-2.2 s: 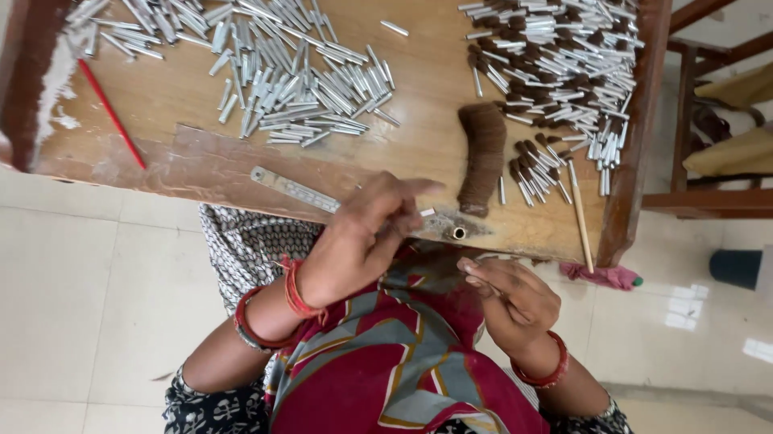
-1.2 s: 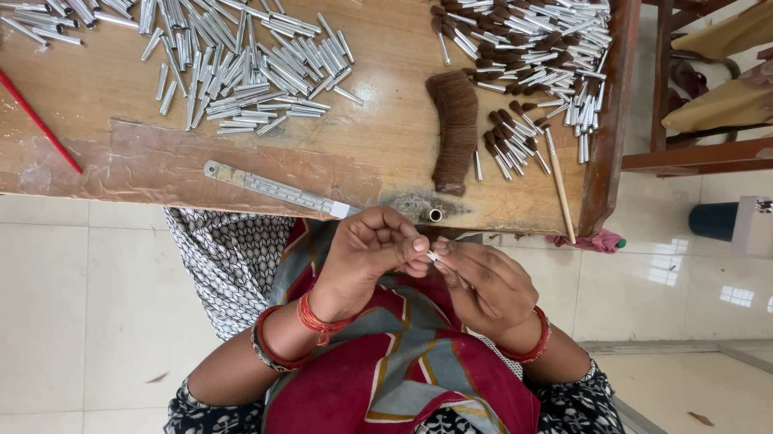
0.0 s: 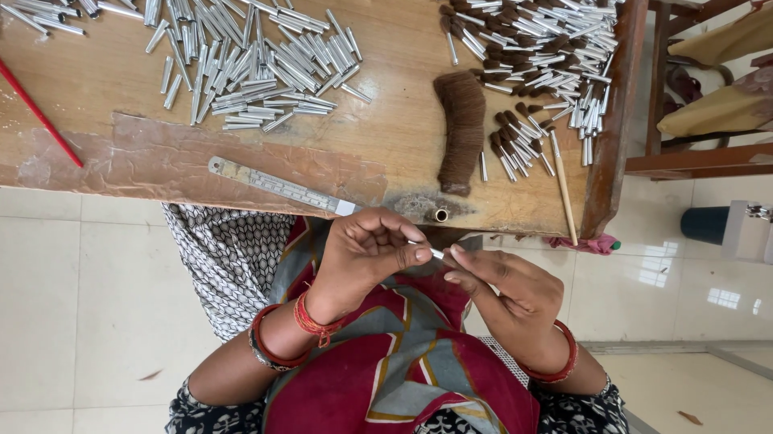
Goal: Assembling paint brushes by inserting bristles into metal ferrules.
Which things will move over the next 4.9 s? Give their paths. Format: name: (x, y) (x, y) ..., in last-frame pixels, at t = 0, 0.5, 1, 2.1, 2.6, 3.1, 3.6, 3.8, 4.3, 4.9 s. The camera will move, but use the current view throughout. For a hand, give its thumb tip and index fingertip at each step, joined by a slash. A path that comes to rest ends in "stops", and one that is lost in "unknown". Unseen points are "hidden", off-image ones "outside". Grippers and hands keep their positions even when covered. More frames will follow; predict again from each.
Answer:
silver metal ferrule: (435, 253) (438, 258) (433, 250) (403, 201) (414, 210) (425, 214) (439, 221) (444, 229) stops
thin wooden stick: (564, 187) (564, 187) (564, 187) (557, 217) (466, 243) (467, 245) (580, 173) stops
left hand: (419, 252)/(414, 238) (421, 252)/(421, 245) (414, 252)/(408, 243) (401, 208)/(402, 198) (407, 214)/(405, 199) (418, 220)/(414, 210) (434, 232)/(433, 217) (440, 240)/(435, 225) (441, 247)/(440, 232) (440, 252)/(439, 236)
right hand: (451, 279)/(457, 244) (452, 269)/(450, 248) (437, 277)/(461, 240) (541, 217)/(546, 192) (469, 253)/(454, 230) (460, 249)/(453, 230) (557, 191)/(560, 183) (461, 231)/(462, 214) (453, 236)/(456, 227) (456, 236)/(458, 228)

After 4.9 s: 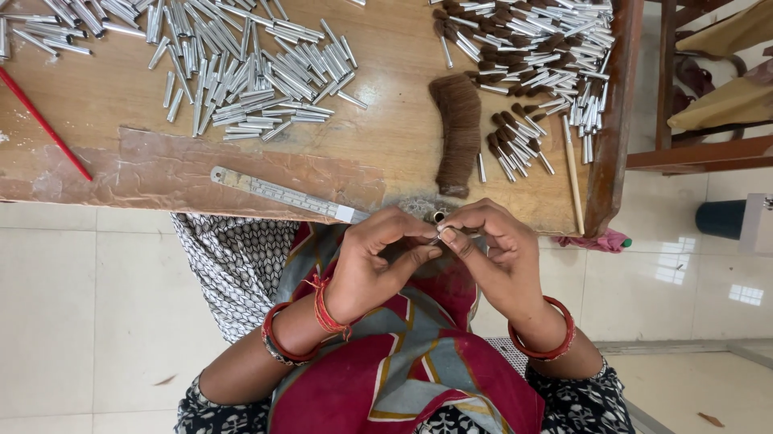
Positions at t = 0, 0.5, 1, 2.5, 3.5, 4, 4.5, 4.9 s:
silver metal ferrule: (438, 234) (423, 243) (373, 230) hidden hidden hidden hidden hidden
small tuft of brown bristles: hidden hidden hidden (464, 191) hidden hidden (442, 249) (447, 254)
left hand: (433, 253)/(430, 237) (403, 283)/(405, 281) (321, 240)/(321, 211) (456, 179)/(460, 174) (457, 182)/(466, 164) (417, 193)/(411, 173) (433, 252)/(440, 241) (444, 256)/(440, 259)
right hand: (448, 236)/(449, 229) (429, 255)/(429, 246) (387, 243)/(376, 227) (493, 223)/(470, 203) (471, 226)/(468, 214) (470, 232)/(461, 215) (455, 250)/(452, 244) (449, 268)/(454, 244)

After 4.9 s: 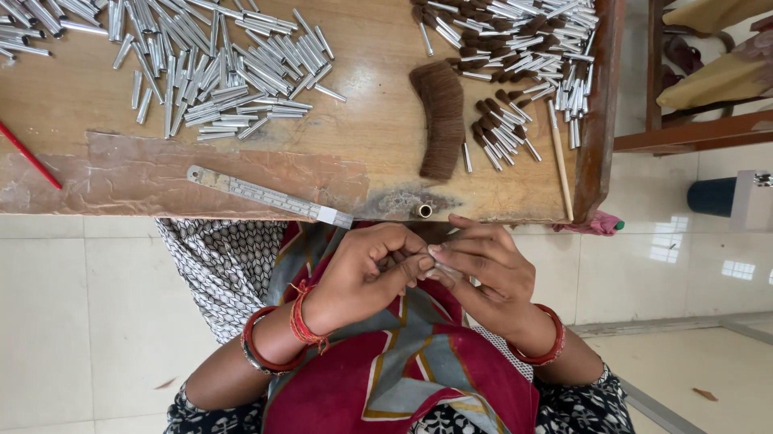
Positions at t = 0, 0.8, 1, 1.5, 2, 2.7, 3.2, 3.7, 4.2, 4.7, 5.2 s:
small brass cup mould: (425, 211) (435, 222) (435, 223) (432, 224) (428, 220) stops
small tuft of brown bristles: (430, 259) (449, 225) (439, 221) (431, 223) (427, 220) (427, 216) (427, 214) (427, 215) (426, 216) (435, 223) (427, 250)
left hand: (427, 261)/(424, 264) (423, 232)/(430, 210) (423, 233)/(434, 210) (417, 233)/(418, 184) (411, 242)/(415, 183) (423, 240)/(414, 203) (427, 237)/(409, 205) (418, 230)/(412, 213) (418, 232)/(416, 216) (424, 247)/(417, 229) (420, 254)/(425, 257)
right hand: (433, 273)/(436, 250) (450, 229)/(451, 217) (446, 232)/(446, 218) (438, 246)/(442, 214) (430, 229)/(429, 209) (434, 229)/(432, 206) (436, 231)/(434, 205) (436, 233)/(429, 201) (430, 227)/(427, 204) (453, 231)/(449, 225) (442, 254)/(439, 244)

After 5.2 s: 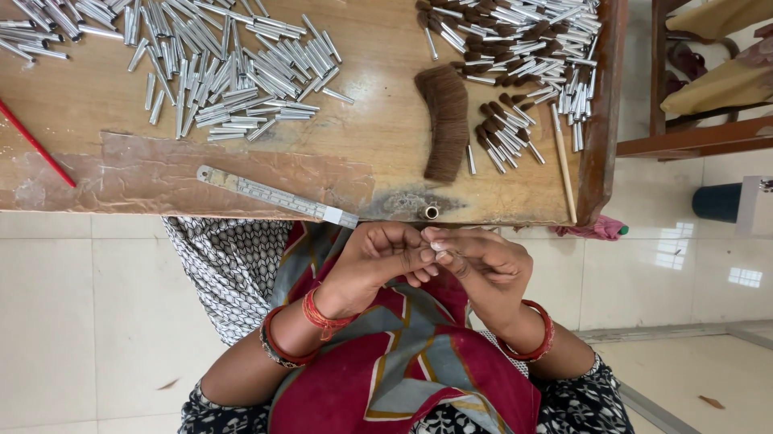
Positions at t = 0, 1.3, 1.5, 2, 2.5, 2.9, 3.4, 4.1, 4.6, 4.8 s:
silver metal ferrule: hidden hidden hidden (405, 236) (430, 260) (423, 250) (426, 253) (428, 254) (430, 254) (423, 248)
small tuft of brown bristles: (432, 250) (428, 255) (426, 258) (430, 250) (438, 265) (429, 254) (434, 256) (441, 259) (441, 258) (438, 251)
left hand: (425, 254)/(431, 257) (314, 187)/(309, 183) (253, 147)/(246, 149) (405, 255)/(413, 234) (414, 247)/(414, 244) (406, 240)/(402, 234) (407, 246)/(406, 239) (412, 252)/(410, 242) (412, 255)/(407, 247) (405, 250)/(400, 240)
right hand: (448, 254)/(444, 244) (460, 266)/(439, 248) (448, 262)/(435, 250) (446, 260)/(444, 251) (444, 265)/(447, 257) (437, 259)/(437, 241) (437, 264)/(434, 242) (441, 267)/(441, 242) (439, 266)/(442, 242) (438, 276)/(452, 245)

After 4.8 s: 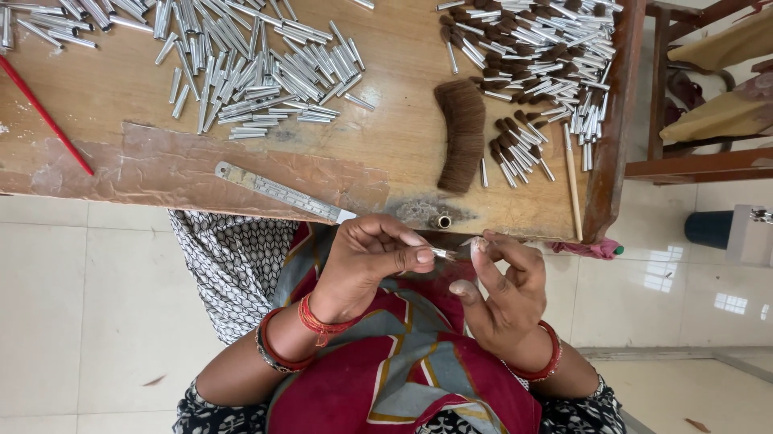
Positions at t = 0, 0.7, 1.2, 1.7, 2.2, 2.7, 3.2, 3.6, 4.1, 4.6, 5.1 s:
silver metal ferrule: (437, 252) (438, 256) (421, 223) (399, 197) (410, 210) (417, 219) (414, 208) (451, 243) (445, 243) (433, 247) (433, 248)
thin wooden stick: (572, 181) (572, 181) (577, 177) (534, 229) (463, 248) (461, 254) (577, 188) (589, 185) stops
left hand: (418, 253)/(415, 243) (419, 257)/(416, 247) (418, 228)/(421, 220) (393, 200)/(394, 192) (400, 212)/(397, 201) (410, 223)/(403, 215) (412, 218)/(413, 203) (446, 260)/(442, 246) (440, 259)/(438, 247) (436, 254)/(434, 242) (416, 235)/(414, 222)
right hand: (450, 280)/(468, 251) (443, 269)/(453, 240) (554, 198)/(573, 176) (519, 225)/(516, 198) (456, 249)/(446, 228) (446, 251)/(441, 233) (582, 202)/(594, 165) (461, 244)/(461, 237) (462, 263)/(472, 219) (444, 277)/(438, 235) (432, 266)/(444, 242)

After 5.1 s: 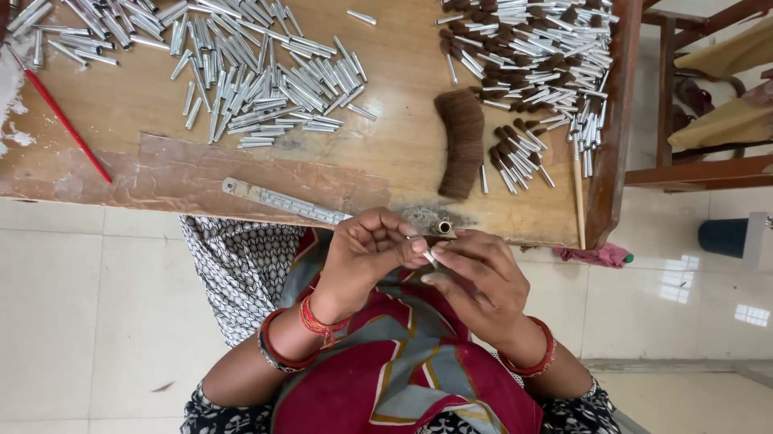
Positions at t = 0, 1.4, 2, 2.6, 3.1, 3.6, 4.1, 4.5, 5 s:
small tuft of brown bristles: hidden hidden (463, 204) (461, 226) (453, 238) (444, 252) (446, 277) (452, 269) (463, 234)
left hand: (413, 245)/(411, 232) (458, 195)/(452, 177) (452, 197)/(457, 187) (458, 198)/(467, 184) (443, 207)/(430, 195) (441, 264)/(438, 241) (444, 267)/(443, 269) (447, 272)/(449, 275) (440, 239)/(445, 220)
right hand: (428, 274)/(438, 251) (475, 236)/(465, 215) (475, 234)/(464, 216) (475, 244)/(469, 230) (475, 248)/(462, 226) (461, 257)/(460, 245) (447, 289)/(462, 251) (458, 275)/(461, 263) (468, 238)/(469, 232)

